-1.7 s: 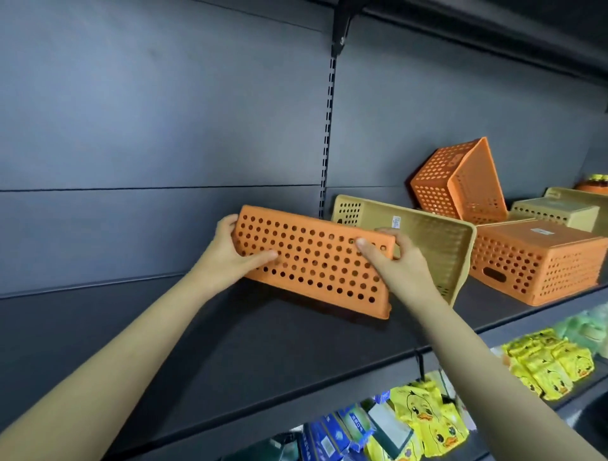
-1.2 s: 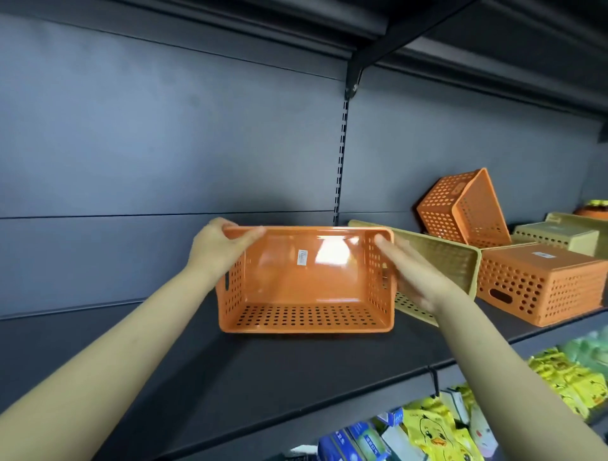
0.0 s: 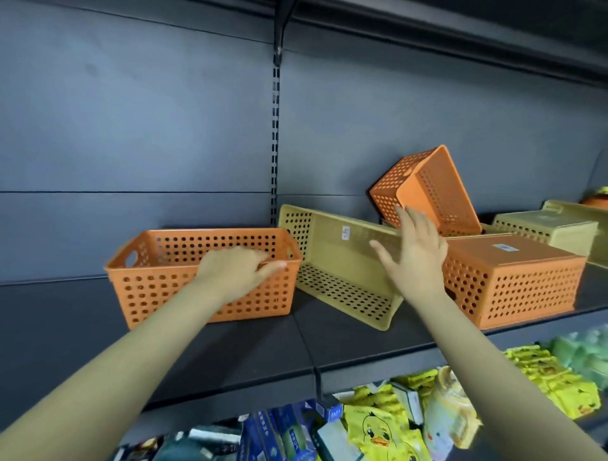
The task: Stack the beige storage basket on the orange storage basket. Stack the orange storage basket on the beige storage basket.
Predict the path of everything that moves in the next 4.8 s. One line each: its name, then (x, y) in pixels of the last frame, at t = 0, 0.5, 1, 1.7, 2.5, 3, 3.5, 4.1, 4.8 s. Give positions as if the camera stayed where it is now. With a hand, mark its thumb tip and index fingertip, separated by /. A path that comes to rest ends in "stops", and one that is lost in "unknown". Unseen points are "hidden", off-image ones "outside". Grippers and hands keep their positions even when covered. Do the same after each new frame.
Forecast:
orange perforated storage basket: hidden hidden (209, 272) (207, 284) (214, 285) (308, 277) (350, 268) (310, 272) (272, 290)
beige perforated storage basket: (342, 263) (358, 256) (376, 179) (221, 206) (225, 242) (303, 235) (341, 233) (310, 234) (269, 254)
orange perforated storage basket: (427, 191) (427, 191) (427, 191) (427, 191) (427, 191) (427, 191) (425, 192) (424, 182) (315, 144)

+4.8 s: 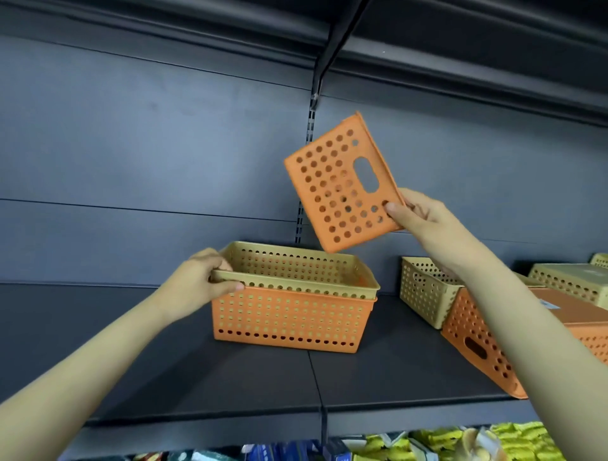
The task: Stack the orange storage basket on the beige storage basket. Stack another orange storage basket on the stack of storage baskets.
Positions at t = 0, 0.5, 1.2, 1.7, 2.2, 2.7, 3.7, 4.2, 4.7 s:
orange perforated storage basket: (290, 317) (290, 317) (290, 317) (290, 317) (290, 317) (290, 317) (316, 321) (287, 317) (287, 317)
beige perforated storage basket: (295, 273) (295, 273) (295, 273) (295, 273) (295, 273) (295, 273) (320, 287) (290, 284) (290, 284)
orange perforated storage basket: (344, 183) (287, 236) (286, 237) (302, 233) (289, 253) (285, 258) (321, 263) (274, 256) (274, 256)
orange perforated storage basket: (537, 340) (537, 340) (537, 340) (537, 340) (537, 340) (537, 340) (537, 340) (537, 340) (549, 341)
left hand: (242, 287)/(231, 278) (234, 292)/(239, 236) (222, 249)/(189, 211) (246, 254)/(230, 220) (245, 288)/(224, 253) (242, 285)/(201, 248) (277, 269)/(249, 253) (471, 330)/(448, 291) (541, 314)/(471, 305)
right hand: (385, 203)/(369, 199) (352, 227)/(338, 210) (303, 247)/(336, 211) (366, 245)/(385, 212) (358, 259)/(369, 229) (361, 268)/(366, 246) (387, 274)/(395, 258) (544, 294)/(544, 278) outside

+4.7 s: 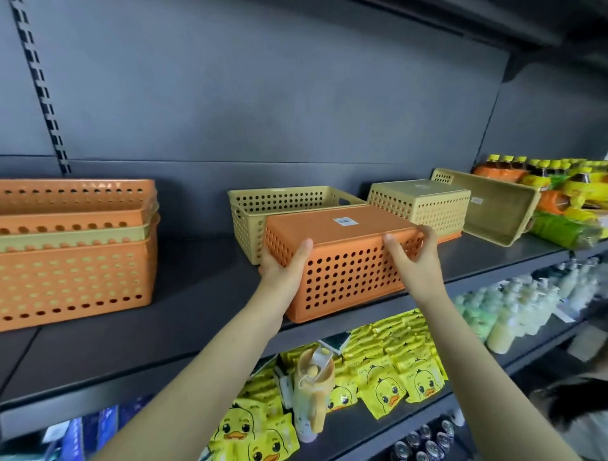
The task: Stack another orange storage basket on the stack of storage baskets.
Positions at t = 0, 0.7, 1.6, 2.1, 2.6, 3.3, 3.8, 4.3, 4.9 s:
orange perforated storage basket: (71, 280) (71, 280) (71, 280) (71, 280) (71, 280) (71, 280) (66, 288) (106, 278) (114, 262)
beige perforated storage basket: (71, 239) (71, 239) (71, 239) (71, 239) (71, 239) (71, 239) (62, 246) (101, 239) (108, 225)
orange perforated storage basket: (74, 207) (74, 207) (74, 207) (74, 207) (74, 207) (74, 207) (94, 229) (117, 225) (110, 212)
orange perforated storage basket: (342, 259) (329, 227) outside outside outside outside outside (32, 186) (83, 177)
left hand: (311, 234)/(270, 234) (275, 235)/(234, 186) outside outside outside outside outside outside outside
right hand: (386, 232)/(414, 225) (379, 232)/(407, 208) (216, 94)/(295, 117) (73, 165)/(149, 126) (9, 187)/(71, 182) (12, 205)/(73, 160) (82, 198)/(106, 192) (154, 188)/(164, 182) (172, 179)/(183, 165)

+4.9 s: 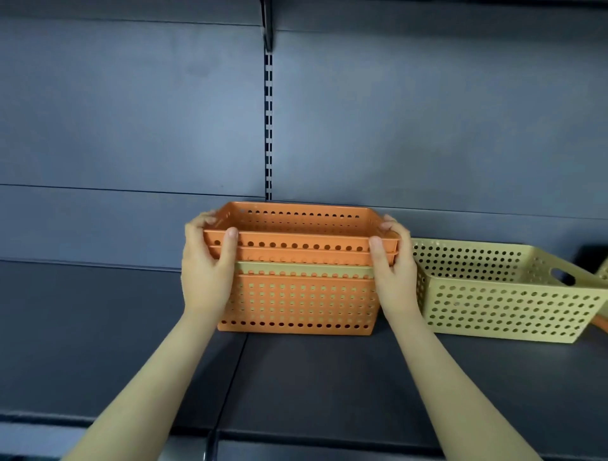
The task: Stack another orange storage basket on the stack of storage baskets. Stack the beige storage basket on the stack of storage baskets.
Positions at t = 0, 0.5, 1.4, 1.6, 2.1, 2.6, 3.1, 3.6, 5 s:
orange perforated storage basket: (299, 304) (292, 306) (292, 306) (292, 306) (292, 306) (292, 306) (292, 306) (292, 306) (488, 336)
beige perforated storage basket: (302, 270) (293, 270) (293, 270) (293, 270) (293, 270) (293, 270) (293, 270) (293, 270) (503, 297)
orange perforated storage basket: (302, 256) (294, 257) (294, 257) (294, 257) (294, 257) (294, 257) (294, 257) (294, 257) (506, 283)
orange perforated storage basket: (300, 229) (298, 235) (298, 235) (298, 235) (298, 235) (298, 235) (298, 235) (298, 235) (506, 267)
beige perforated storage basket: (503, 290) (503, 290) (493, 291) (521, 280) (518, 159) (349, 133) (307, 185) (303, 207) (496, 236)
left hand: (229, 227)/(216, 215) (409, 319)/(399, 262) (480, 304)/(435, 265) (496, 297)/(442, 254) (456, 170)/(395, 124) (264, 131)/(222, 92) (233, 192)/(206, 167) (230, 219)/(210, 201) (448, 229)/(433, 227)
right hand: (372, 237)/(378, 220) (491, 263)/(513, 231) (549, 303)/(592, 286) (584, 303)/outside outside (425, 133)/(491, 98) (358, 195)/(408, 168) (350, 220)/(411, 180) (597, 268)/outside

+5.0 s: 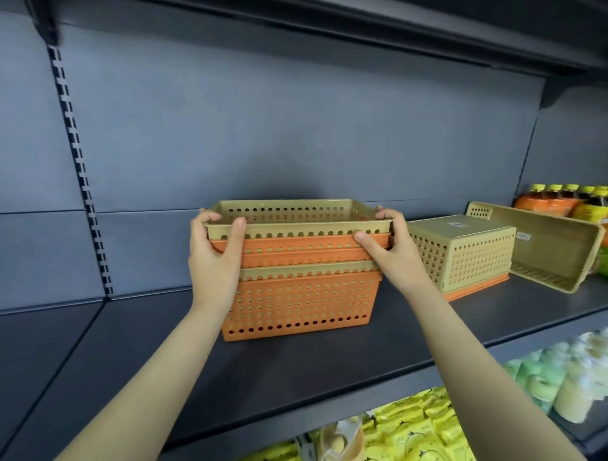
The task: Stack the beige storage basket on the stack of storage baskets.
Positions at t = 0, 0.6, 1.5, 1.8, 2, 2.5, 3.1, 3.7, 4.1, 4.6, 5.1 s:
orange perforated storage basket: (302, 305) (339, 296) stops
beige perforated storage basket: (304, 270) (342, 263) stops
orange perforated storage basket: (304, 258) (342, 251) stops
orange perforated storage basket: (302, 244) (340, 239) stops
beige perforated storage basket: (298, 221) (336, 217) (344, 220) stops
beige perforated storage basket: (461, 251) (461, 251) (461, 251) (429, 258) (426, 255) (434, 231) (448, 186) (453, 152) (407, 134) (322, 179) (328, 206)
left hand: (242, 219)/(230, 218) (288, 217)/(268, 213) (465, 230)/(435, 212) (439, 230)/(418, 237) (443, 226)/(417, 226) (462, 202)/(441, 188) (489, 158)/(456, 162) (471, 137)/(451, 153) (409, 140)/(402, 117) (283, 199)/(261, 174) (271, 193)/(240, 169)
right hand: (359, 235)/(374, 220) (390, 226)/(401, 209) (509, 205)/(529, 195) (493, 219)/(498, 222) (492, 217)/(494, 220) (512, 197)/(507, 199) (529, 191)/(541, 162) (549, 149)/(534, 164) (490, 159)/(475, 148) (382, 204)/(412, 154) (392, 206)/(419, 174)

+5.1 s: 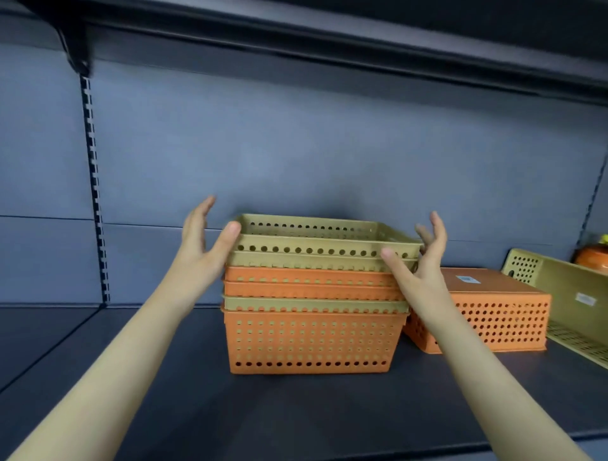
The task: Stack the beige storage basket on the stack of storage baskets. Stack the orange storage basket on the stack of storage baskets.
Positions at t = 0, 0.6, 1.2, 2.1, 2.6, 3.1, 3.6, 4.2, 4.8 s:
beige perforated storage basket: (321, 239) (334, 239) (320, 242) stops
orange perforated storage basket: (485, 311) (485, 311) (485, 311) (542, 220) (519, 163) (359, 161) (331, 210) (326, 225) (323, 225)
left hand: (236, 221)/(221, 193) (282, 225)/(273, 203) (499, 280)/(455, 256) (513, 188)/(482, 177) (440, 115)/(388, 133) (280, 168)/(253, 154) (263, 208)/(227, 196) (254, 207)/(250, 223) (476, 246)/(450, 220)
right hand: (382, 246)/(425, 212) (408, 235)/(404, 228) (550, 275)/(543, 275) (567, 262)/(572, 242) (581, 186)/(572, 191) (418, 193)/(440, 165) (392, 223)/(416, 201) (388, 224)/(398, 240) (543, 229)/(541, 210)

